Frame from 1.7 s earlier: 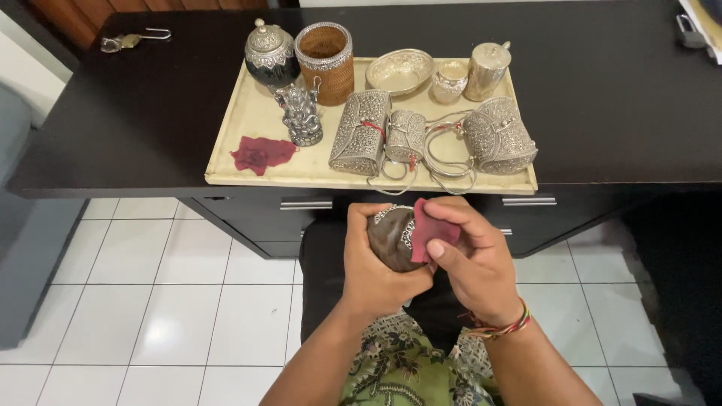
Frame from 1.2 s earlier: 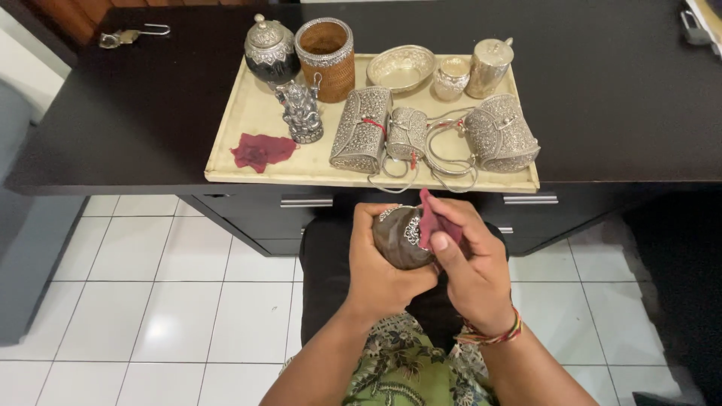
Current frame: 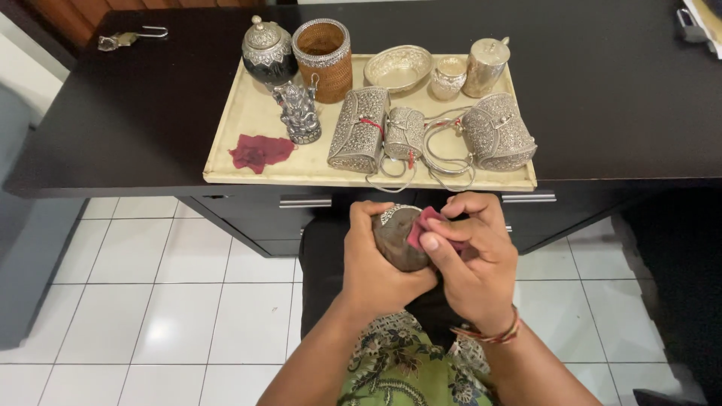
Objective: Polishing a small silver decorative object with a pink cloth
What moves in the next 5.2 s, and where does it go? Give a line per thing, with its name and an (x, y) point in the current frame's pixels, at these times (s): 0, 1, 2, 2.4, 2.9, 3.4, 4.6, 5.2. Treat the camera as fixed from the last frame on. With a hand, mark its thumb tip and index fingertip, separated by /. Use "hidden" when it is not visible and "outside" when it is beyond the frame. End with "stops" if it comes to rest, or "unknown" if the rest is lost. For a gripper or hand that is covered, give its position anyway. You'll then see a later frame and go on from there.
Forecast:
dark brown ornament with silver filigree: (403, 237) (417, 251) (399, 238) (405, 239) (399, 231) (397, 222) (390, 225) (391, 227)
pink polishing cloth: (430, 228) (441, 251) (421, 231) (430, 226) (420, 234) (421, 219) (391, 226) (398, 214)
left hand: (428, 266)/(390, 211) (436, 290)/(417, 226) (425, 267)/(392, 215) (437, 255)/(391, 216) (434, 252)/(384, 211) (428, 244)/(375, 203) (416, 232)/(375, 208) (413, 228)/(379, 208)
right hand: (427, 236)/(431, 222) (433, 268)/(426, 253) (423, 242)/(421, 213) (425, 232)/(427, 217) (425, 269)/(423, 224) (404, 255)/(417, 201) (372, 272)/(404, 208) (406, 235)/(399, 205)

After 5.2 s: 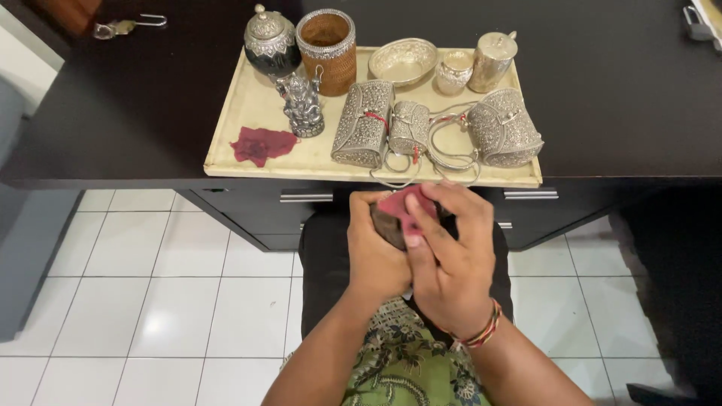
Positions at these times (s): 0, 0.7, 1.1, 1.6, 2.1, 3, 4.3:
dark brown ornament with silver filigree: (397, 222) (398, 222) (408, 230) (406, 231) (406, 229) (403, 228) (415, 231)
pink polishing cloth: (407, 209) (424, 218) (439, 228) (437, 232) (435, 228) (431, 222) (444, 232)
left hand: (419, 223)/(386, 203) (435, 248)/(390, 207) (447, 256)/(404, 213) (440, 256)/(405, 211) (431, 255)/(405, 212) (444, 252)/(398, 210) (447, 262)/(412, 208)
right hand: (415, 230)/(408, 200) (430, 252)/(432, 203) (434, 236)/(446, 211) (422, 232)/(440, 214) (420, 230)/(436, 213) (436, 259)/(439, 203) (433, 219)/(441, 204)

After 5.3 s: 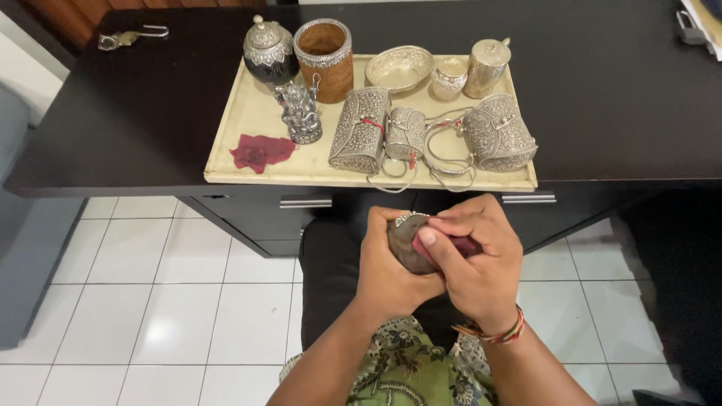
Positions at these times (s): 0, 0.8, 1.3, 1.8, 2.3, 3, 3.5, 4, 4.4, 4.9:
pink polishing cloth: (442, 245) (447, 246) (451, 247) (455, 245) (455, 221) (469, 206) (473, 214) (478, 221) (479, 229) (476, 241)
left hand: (445, 268)/(409, 217) (437, 272)/(410, 223) (438, 274)/(409, 221) (438, 273)/(408, 221) (447, 266)/(412, 212) (449, 263)/(423, 214) (451, 270)/(423, 221) (453, 274)/(422, 217) (457, 277)/(422, 219) (443, 268)/(407, 210)
right hand: (426, 231)/(433, 221) (429, 251)/(429, 219) (430, 246)/(430, 221) (432, 248)/(430, 219) (446, 222)/(442, 224) (458, 210)/(449, 206) (458, 213)/(449, 212) (465, 224)/(448, 223) (461, 236)/(450, 236) (449, 260)/(446, 223)

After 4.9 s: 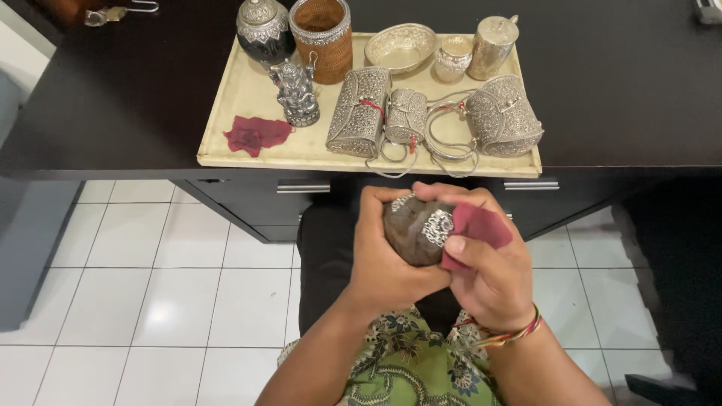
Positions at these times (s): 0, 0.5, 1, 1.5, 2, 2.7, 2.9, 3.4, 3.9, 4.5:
pink polishing cloth: (476, 231) (449, 233) (446, 220) (465, 233) (468, 236) (463, 237) (465, 241) (478, 231) (474, 244) (470, 244)
right hand: (447, 251)/(445, 212) (440, 246)/(467, 236) (443, 240)/(440, 233) (459, 262)/(445, 212) (455, 263)/(448, 215) (448, 259)/(448, 210) (456, 243)/(452, 212) (462, 233)/(452, 215) (448, 251)/(439, 207) (445, 256)/(437, 205)

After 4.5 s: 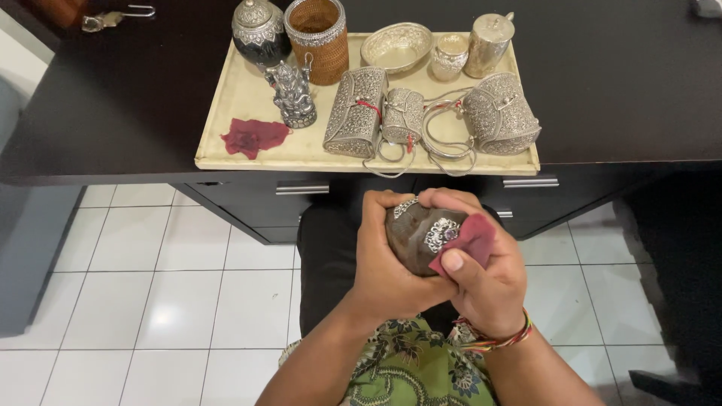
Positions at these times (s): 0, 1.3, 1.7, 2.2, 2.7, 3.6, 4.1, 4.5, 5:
dark brown ornament with silver filigree: (422, 236) (407, 141) (405, 144) (406, 151) (406, 152) (405, 151) (405, 157) stops
pink polishing cloth: (468, 242) (427, 143) (424, 145) (421, 149) (421, 151) (427, 151) (423, 159) stops
left hand: (451, 266)/(410, 207) (428, 171)/(399, 116) (425, 170)/(405, 116) (425, 171)/(409, 121) (430, 175)/(409, 124) (426, 175)/(406, 126) (427, 180)/(408, 126) (419, 177)/(405, 130) (420, 181)/(405, 132)
right hand: (443, 255)/(435, 204) (409, 135)/(411, 108) (411, 134)/(409, 121) (404, 138)/(406, 123) (406, 143)/(409, 123) (400, 147)/(403, 118) (407, 158)/(408, 131) (404, 147)/(406, 140) (410, 141)/(407, 138)

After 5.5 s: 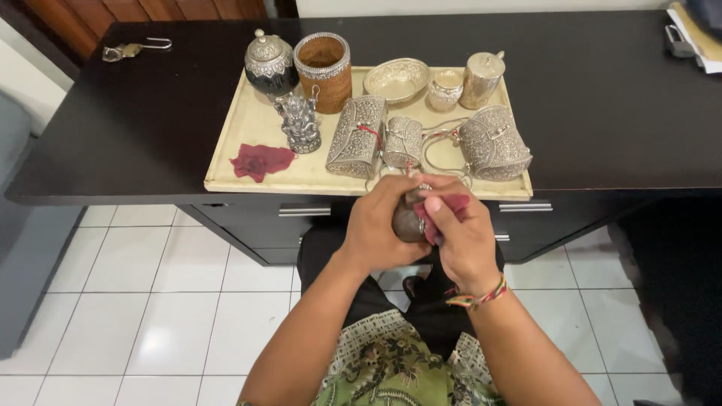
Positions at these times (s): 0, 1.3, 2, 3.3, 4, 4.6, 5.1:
dark brown ornament with silver filigree: (415, 215) (420, 252) (422, 270) (431, 287) (429, 284) (440, 276) (442, 282)
pink polishing cloth: (442, 212) (438, 275) (444, 289) (458, 306) (454, 309) (444, 289) (448, 303)
left hand: (431, 244)/(423, 184) (436, 272)/(416, 216) (451, 304)/(425, 238) (430, 310)/(438, 260) (439, 333)/(426, 230) (444, 314)/(434, 243) (444, 317)/(437, 249)
right hand: (421, 208)/(422, 197) (422, 269)/(422, 229) (426, 286)/(428, 255) (441, 298)/(426, 253) (444, 297)/(462, 270) (429, 279)/(449, 247) (435, 292)/(454, 262)

